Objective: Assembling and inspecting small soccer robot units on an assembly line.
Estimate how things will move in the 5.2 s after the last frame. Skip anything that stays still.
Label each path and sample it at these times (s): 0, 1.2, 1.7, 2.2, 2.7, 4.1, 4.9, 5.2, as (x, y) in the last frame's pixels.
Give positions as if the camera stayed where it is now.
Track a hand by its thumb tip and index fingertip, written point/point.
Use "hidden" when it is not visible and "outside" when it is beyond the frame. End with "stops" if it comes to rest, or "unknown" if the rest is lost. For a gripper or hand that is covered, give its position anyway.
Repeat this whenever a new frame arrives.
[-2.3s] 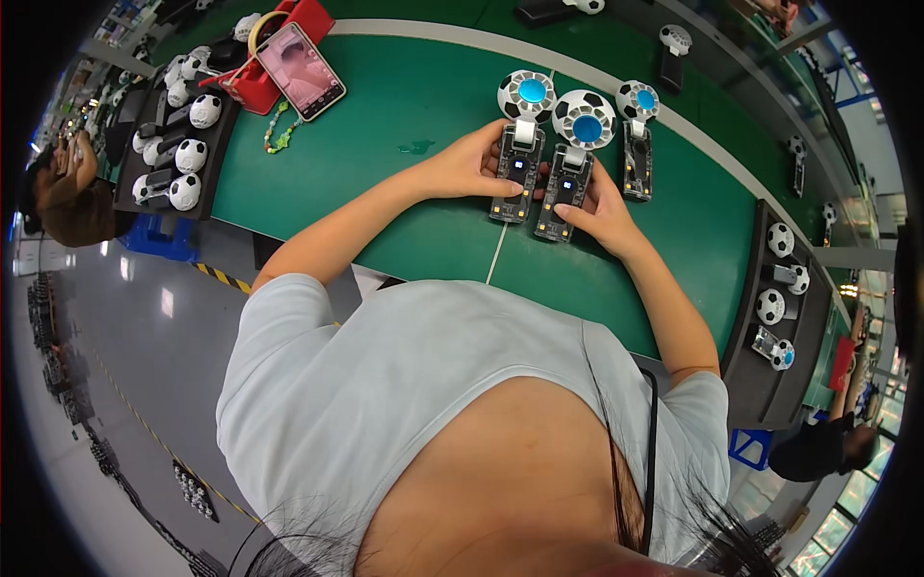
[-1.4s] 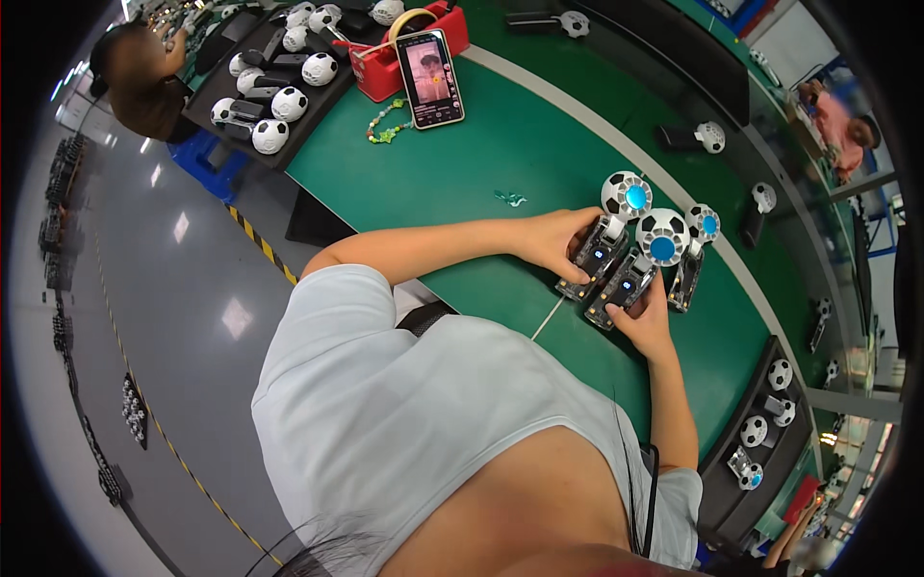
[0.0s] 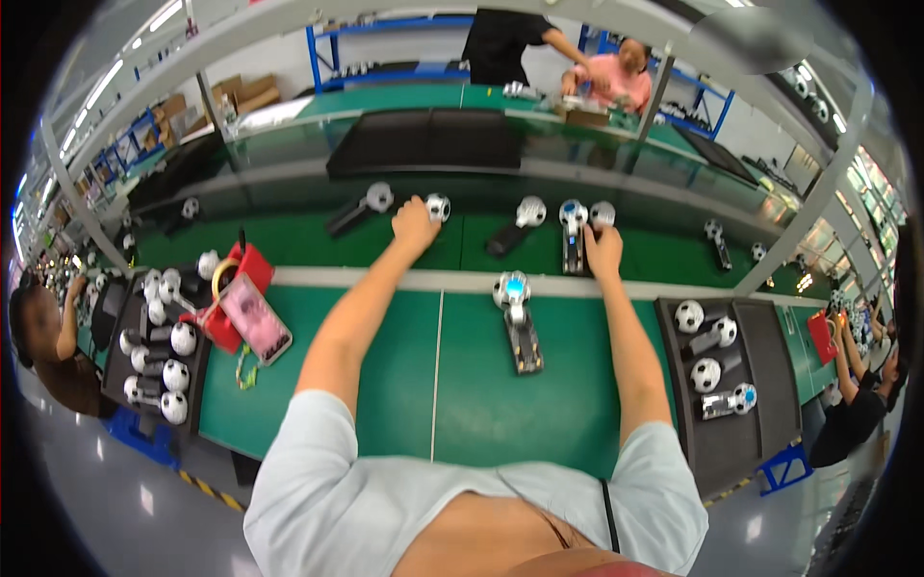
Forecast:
soccer-ball handheld fan: (427, 215) (451, 259) stops
soccer-ball handheld fan: (573, 237) (592, 261) stops
soccer-ball handheld fan: (518, 320) (515, 322) (452, 359) (437, 333) (434, 335) hidden (419, 332) (419, 329)
soccer-ball handheld fan: (517, 225) (515, 221) (393, 265) (418, 335) (416, 337) hidden (394, 337) (390, 335)
left hand: (433, 220)/(416, 209) (510, 234)/(517, 230) (403, 286)/(412, 270) (426, 367)/(424, 339) (425, 372)/(424, 341) unknown
right hand: (585, 231)/(596, 227) (515, 343)/(533, 310) (482, 372)/(471, 355) (463, 359)/(461, 329) (459, 368)/(452, 334) unknown

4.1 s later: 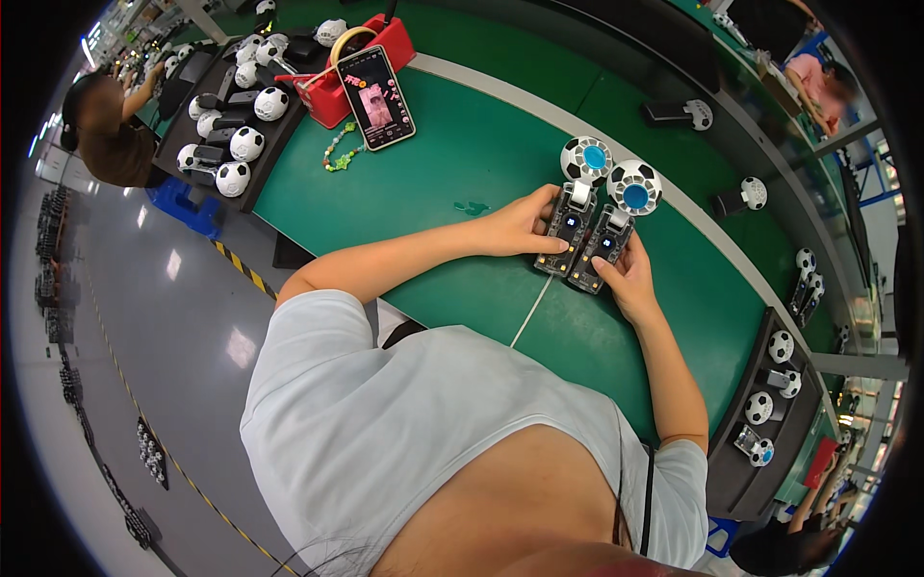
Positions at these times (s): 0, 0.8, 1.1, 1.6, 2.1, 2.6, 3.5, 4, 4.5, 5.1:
soccer-ball handheld fan: (742, 198) (742, 198) (742, 198) (742, 198) (742, 198) (742, 198) (742, 198) (789, 247) (791, 210) (624, 136)
soccer-ball handheld fan: hidden (608, 216) (606, 209) (601, 206) (584, 221) (602, 236) (803, 240) (771, 222) stops
soccer-ball handheld fan: hidden (567, 199) (563, 193) (560, 187) (551, 191) (564, 201) (676, 77) (685, 154) stops
soccer-ball handheld fan: (679, 113) (679, 113) (679, 113) (679, 113) (679, 113) (679, 113) (679, 113) (757, 188) (746, 208) (538, 161)

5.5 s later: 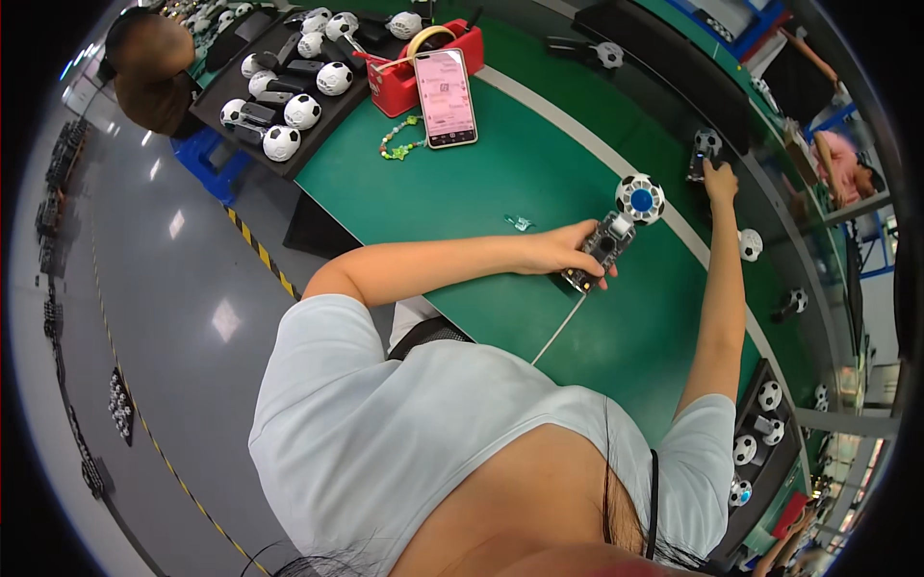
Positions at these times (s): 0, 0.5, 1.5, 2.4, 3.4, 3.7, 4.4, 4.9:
soccer-ball handheld fan: (705, 154) (725, 174) (725, 174) (725, 174) (752, 224) (751, 227) (742, 234) (742, 234)
soccer-ball handheld fan: (615, 232) (613, 223) (607, 221) (605, 205) (601, 207) (603, 205) (594, 211) (590, 212)
soccer-ball handheld fan: (589, 52) (589, 52) (589, 52) (589, 52) (589, 52) (589, 52) (589, 52) (690, 142)
left hand: (599, 270)/(609, 247) (596, 262)/(608, 245) (592, 256)/(605, 241) (592, 249)/(598, 227) (589, 245)/(596, 235) (583, 239)/(589, 228) (593, 249)/(605, 235) (592, 248)/(605, 238)
right hand: (709, 137)/(699, 140) (769, 256)/(749, 232) (784, 426)/(753, 394) (597, 76)/(615, 91) (756, 237)/(759, 234) (753, 239)/(759, 234) (635, 98)/(652, 104) (680, 130)/(700, 143)

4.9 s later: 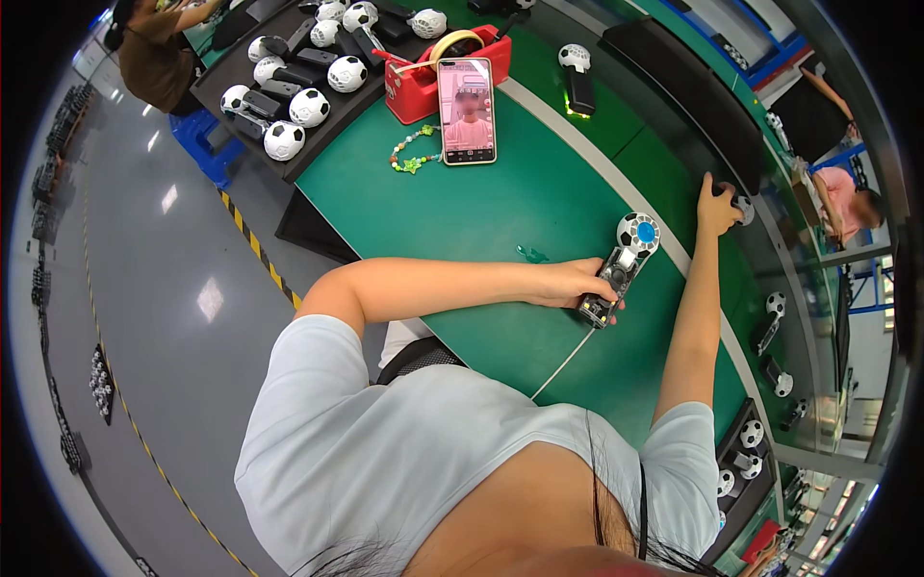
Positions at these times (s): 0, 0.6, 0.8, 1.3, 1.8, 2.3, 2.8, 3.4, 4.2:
soccer-ball handheld fan: (619, 268) (619, 271) (631, 274) (648, 297) (650, 296) (648, 293) (647, 296) (654, 302) (662, 310)
soccer-ball handheld fan: (732, 206) (716, 242) (691, 274) (675, 327) (677, 320) (671, 313) stops
left hand: (610, 297)/(622, 285) (611, 290)/(622, 280) (609, 290)/(619, 274) (601, 301)/(616, 264) (598, 309)/(614, 265) (599, 309)/(618, 255) (599, 308)/(618, 253) (599, 311)/(621, 258) (598, 311)/(620, 249)
right hand: (707, 173)/(724, 188) (723, 252)/(713, 238) (691, 284)/(677, 263) (632, 327)/(639, 290) (628, 331)/(643, 293) (629, 331)/(644, 293) (628, 331)/(643, 293) (628, 332)/(645, 295) (621, 338)/(644, 290)

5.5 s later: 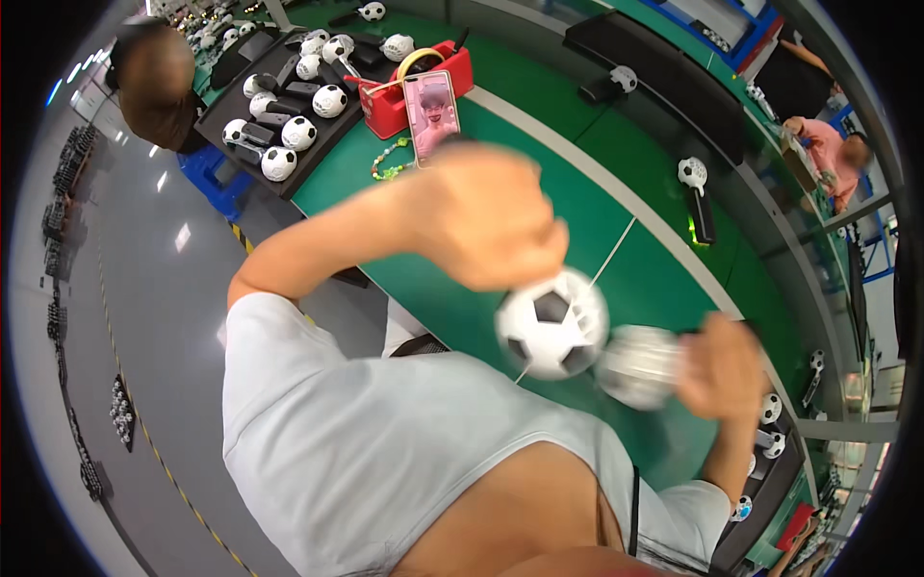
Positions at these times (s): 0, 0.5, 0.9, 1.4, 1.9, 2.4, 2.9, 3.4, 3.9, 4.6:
soccer-ball handheld fan: (520, 267) (638, 132) (684, 182) stops
soccer-ball handheld fan: (671, 368) (668, 177) (718, 226) stops
soccer-ball handheld fan with lit amber LEDs: (696, 199) (696, 199) (724, 211) (750, 255) (633, 254) (618, 248) (622, 247) (622, 248) stops
soccer-ball handheld fan: (609, 84) (609, 84) (641, 98) (663, 164) (592, 231) stops
left hand: (544, 253)/(518, 231) (656, 149)/(638, 127) (630, 123)/(618, 103) (637, 156)/(641, 171) (580, 273)/(593, 260) (576, 277)/(586, 250) (574, 278)/(587, 247) stops
right hand: (725, 322)/(737, 313) (687, 173)/(688, 179) (722, 233)/(740, 240) (736, 261)/(724, 255) (634, 275)/(618, 260) (610, 298)/(615, 263) (609, 297)/(614, 264) unknown

